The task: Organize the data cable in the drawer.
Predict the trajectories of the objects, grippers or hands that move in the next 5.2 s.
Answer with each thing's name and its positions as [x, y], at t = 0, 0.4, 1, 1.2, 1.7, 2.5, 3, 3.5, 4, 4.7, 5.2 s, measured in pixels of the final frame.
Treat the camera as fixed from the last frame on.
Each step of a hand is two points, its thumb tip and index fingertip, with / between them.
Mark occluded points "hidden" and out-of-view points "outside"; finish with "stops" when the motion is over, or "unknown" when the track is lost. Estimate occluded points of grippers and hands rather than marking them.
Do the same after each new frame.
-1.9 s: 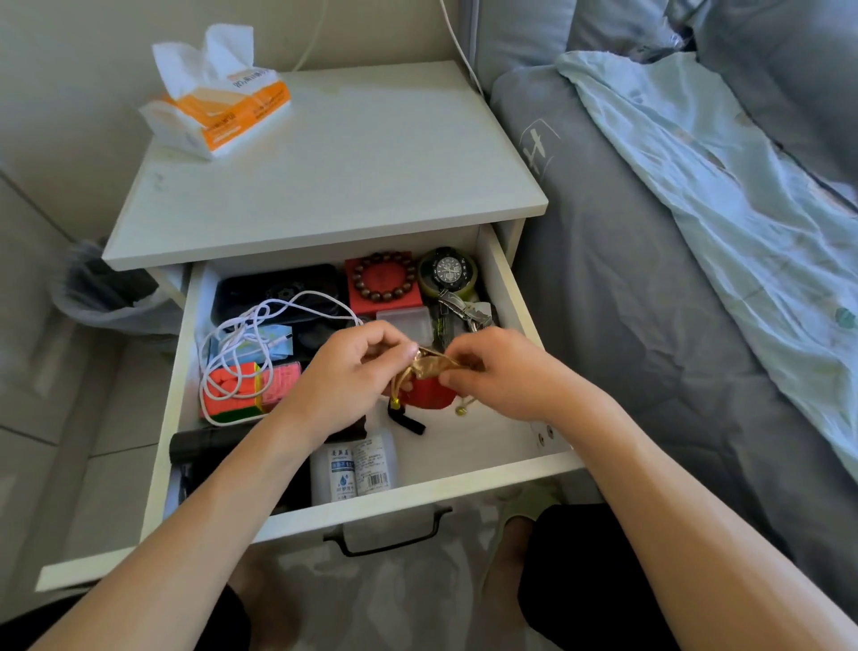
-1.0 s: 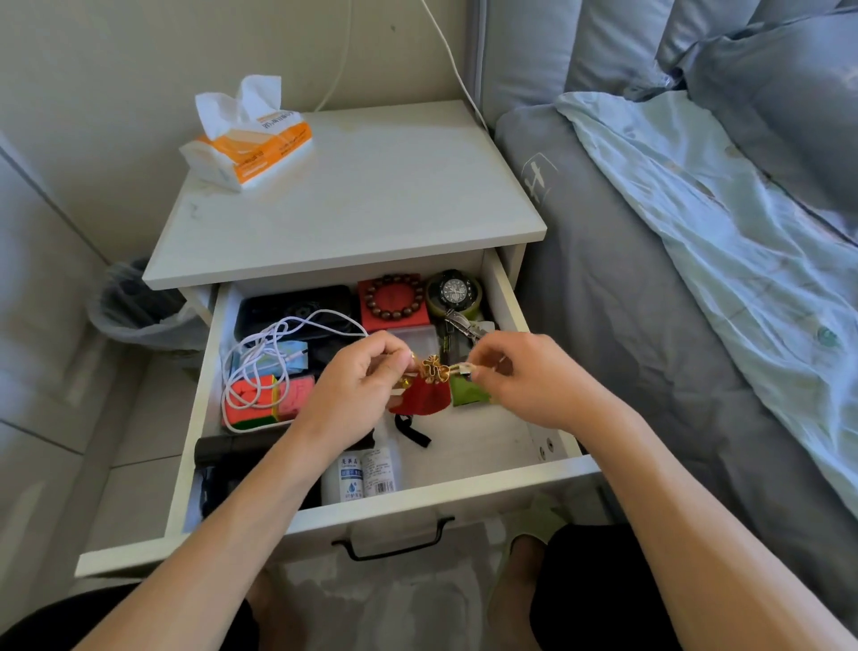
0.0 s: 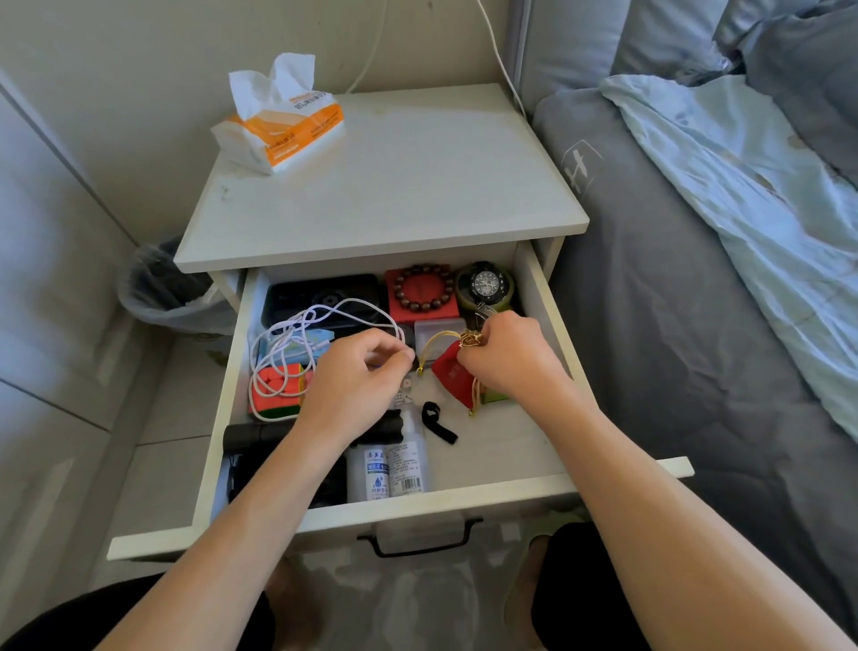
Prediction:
red drawstring pouch: [457, 370] [467, 371] [458, 388] stops
white data cable: [295, 345] [295, 345] [295, 345] [295, 345] [323, 339] [328, 322] [311, 341] [311, 358] stops
black flashlight: [288, 434] [288, 434] [288, 434] [288, 434] [288, 434] [288, 434] [288, 434] [319, 442] [293, 404] [482, 422] [456, 462]
left hand: [408, 350]/[417, 356] [418, 357]/[424, 366] [428, 367]/[435, 371] [422, 370]/[430, 369] [302, 360]/[301, 322] [298, 331]/[316, 308] [266, 358]/[254, 315] [326, 434]/[342, 395] [342, 370]/[334, 362] [465, 423]/[455, 390] [426, 427]/[431, 444]
right hand: [476, 349]/[487, 356] [485, 359]/[487, 359] [501, 336]/[497, 315] [480, 325]/[473, 324] [406, 349]/[403, 353] [385, 318]/[387, 287] [395, 361]/[426, 350] [371, 421]/[381, 400] [417, 368]/[408, 359] [512, 439]/[485, 413] [485, 463]/[458, 458]

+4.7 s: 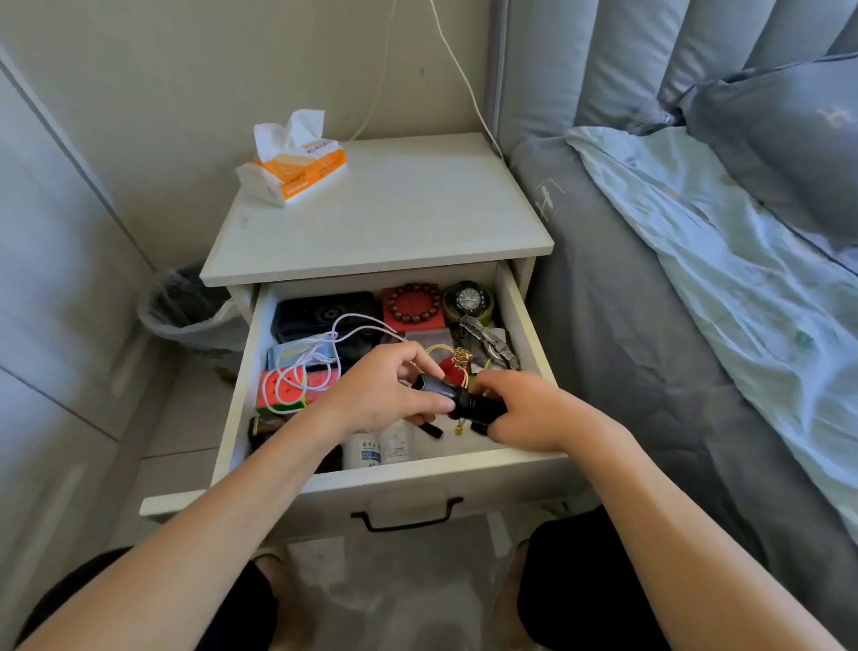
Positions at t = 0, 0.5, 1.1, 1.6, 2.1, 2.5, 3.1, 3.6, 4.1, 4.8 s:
black flashlight: [460, 400] [442, 446] [436, 455] [442, 461] [478, 455] [493, 463] [440, 470] [467, 466] stops
left hand: [448, 406]/[440, 380] [417, 419]/[421, 435] [399, 466]/[421, 456] [413, 464]/[426, 456] [434, 466]/[433, 456] [491, 462]/[492, 456] [401, 451]/[425, 428] [348, 451]/[365, 422] [333, 459]/[340, 421] [344, 448]/[351, 426]
right hand: [490, 425]/[467, 404] [468, 450]/[445, 449] [454, 444]/[464, 453] [461, 456]/[447, 455] [537, 433]/[532, 439] [527, 441]/[525, 447] [447, 471]/[432, 460] [392, 441]/[424, 431] [361, 456]/[391, 396] [395, 461]/[400, 394]

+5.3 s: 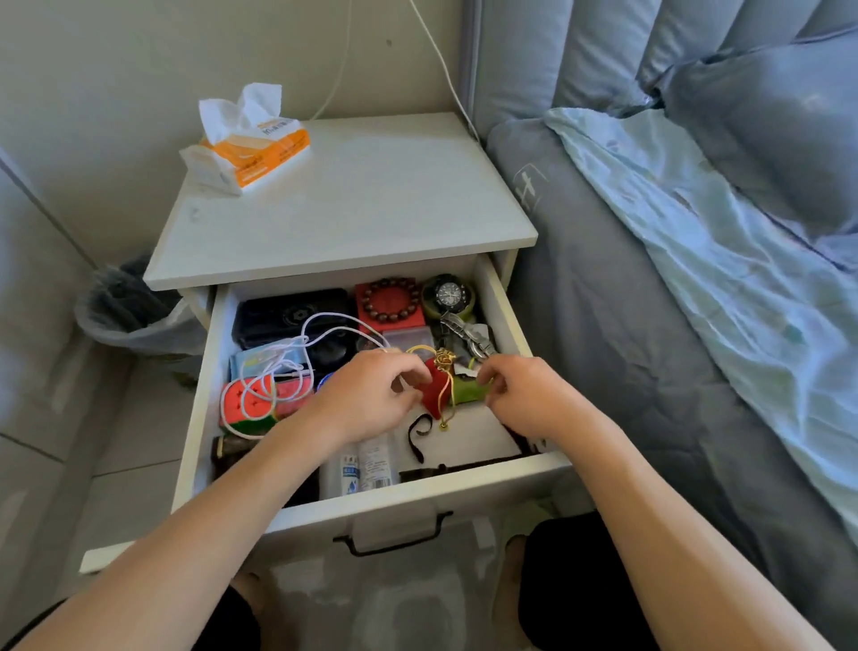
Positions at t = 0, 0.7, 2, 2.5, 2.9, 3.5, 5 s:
white data cable: [282, 372] [282, 372] [282, 372] [309, 360] [328, 350] [328, 348] [318, 379]
silver metal wristwatch: [468, 337] [453, 324] [469, 436] [461, 440] [445, 433] [466, 445] hidden
left hand: [422, 392]/[432, 382] [418, 366]/[444, 351] [355, 398]/[364, 394] [290, 377]/[278, 340] [315, 354]/[323, 336] [323, 350]/[325, 322] [302, 383]/[320, 354]
right hand: [495, 391]/[474, 379] [471, 354]/[469, 330] [457, 409]/[448, 414] [393, 385]/[383, 384] [431, 430]/[444, 418] [428, 421]/[441, 417] [351, 425]/[347, 362]

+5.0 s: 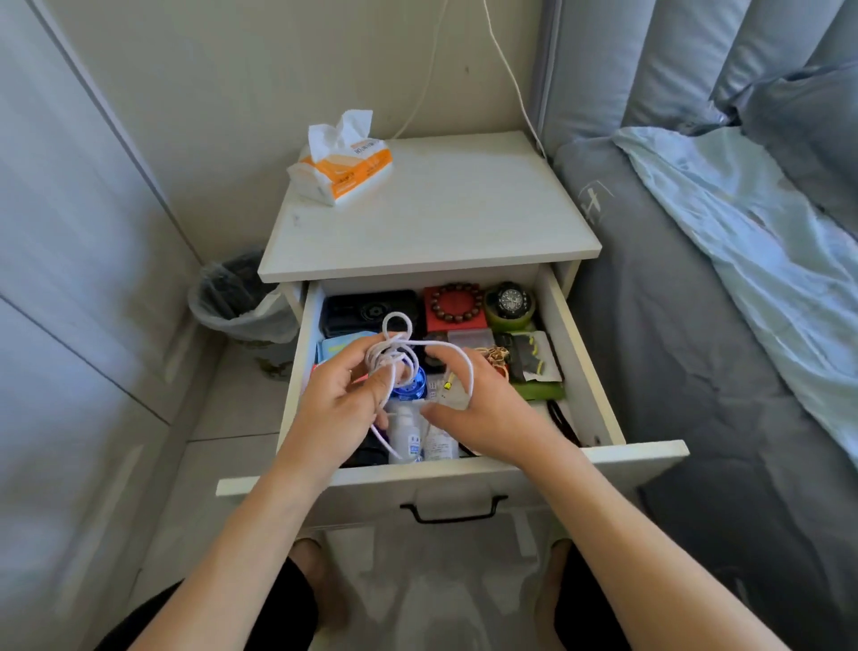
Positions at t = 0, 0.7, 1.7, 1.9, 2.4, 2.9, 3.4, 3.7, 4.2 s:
white data cable: [401, 361] [60, 59] [310, 546] [375, 454] [416, 411] [410, 365] [414, 398] [413, 392] [413, 404]
left hand: [390, 363]/[406, 339] [100, 96]/[110, 18] [342, 508]/[340, 465] [384, 444]/[389, 414] [431, 415]/[431, 390] [399, 369]/[408, 353] [396, 374]/[420, 370] [396, 362]/[408, 358] [389, 366]/[403, 342]
right hand: [424, 404]/[422, 351] [466, 73]/[349, 54] [528, 505]/[494, 514] [491, 490]/[477, 500] [444, 412]/[442, 395] [448, 349]/[446, 332] [427, 380]/[421, 377] [428, 362]/[428, 372] [427, 394]/[436, 390]

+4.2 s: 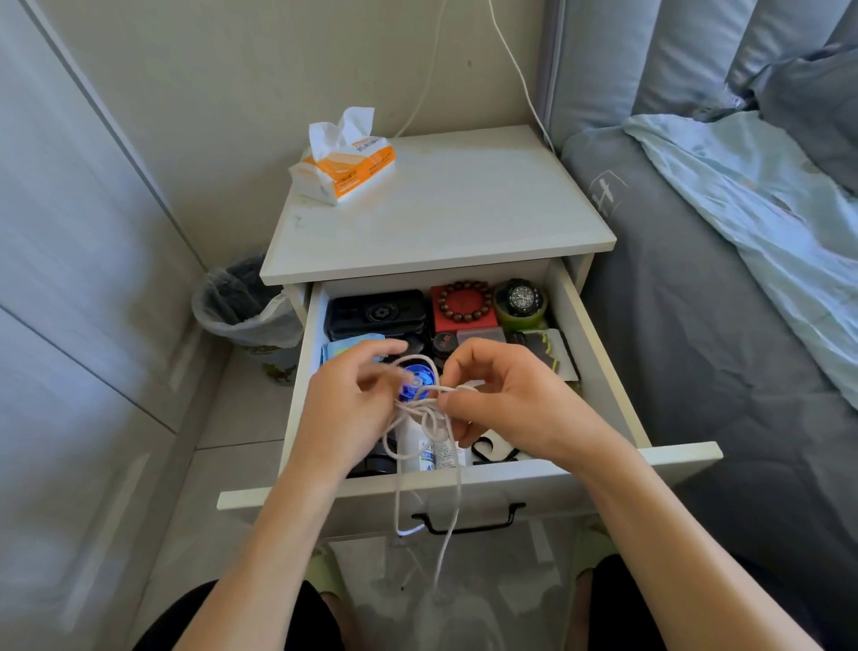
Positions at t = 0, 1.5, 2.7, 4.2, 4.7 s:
white data cable: [424, 409] [451, 422] [435, 431] [492, 604] [479, 562]
left hand: [397, 369]/[411, 343] [398, 367]/[410, 347] [367, 377]/[385, 394] [500, 546]/[483, 555] [446, 509]/[449, 543]
right hand: [437, 398]/[448, 393] [460, 396]/[458, 392] [459, 391]/[463, 398] [488, 539]/[482, 535] [500, 524]/[504, 526]

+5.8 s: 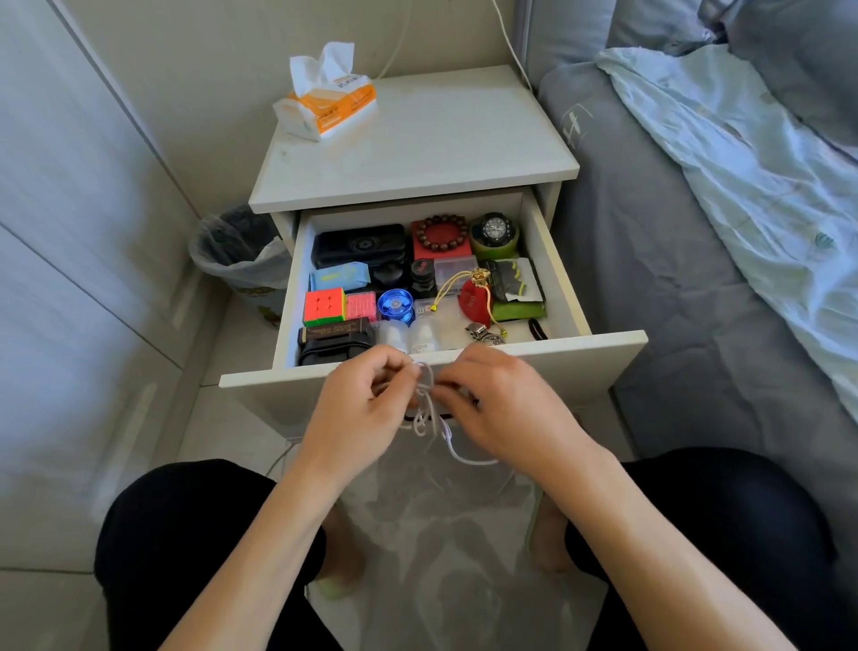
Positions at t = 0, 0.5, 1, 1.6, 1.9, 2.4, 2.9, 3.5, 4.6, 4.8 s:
white data cable: [428, 403] [431, 409] [432, 414] [409, 394] [406, 407] [372, 407] [368, 406] [401, 389] [418, 385] [414, 375]
left hand: [416, 366]/[425, 381] [418, 377]/[426, 391] [410, 379]/[420, 393] [361, 361]/[374, 374] [364, 380]/[383, 392] [315, 374]/[323, 395] [322, 367]/[337, 389] [385, 403]/[390, 381] [394, 382]/[403, 374] [364, 376]/[382, 357]
right hand: [430, 391]/[434, 386] [437, 385]/[444, 390] [430, 381]/[435, 389] [471, 417]/[495, 443] [435, 407]/[437, 370] [449, 410]/[452, 420] [392, 436]/[400, 415] [414, 408]/[394, 398] [428, 378]/[419, 382] [436, 368]/[432, 375]

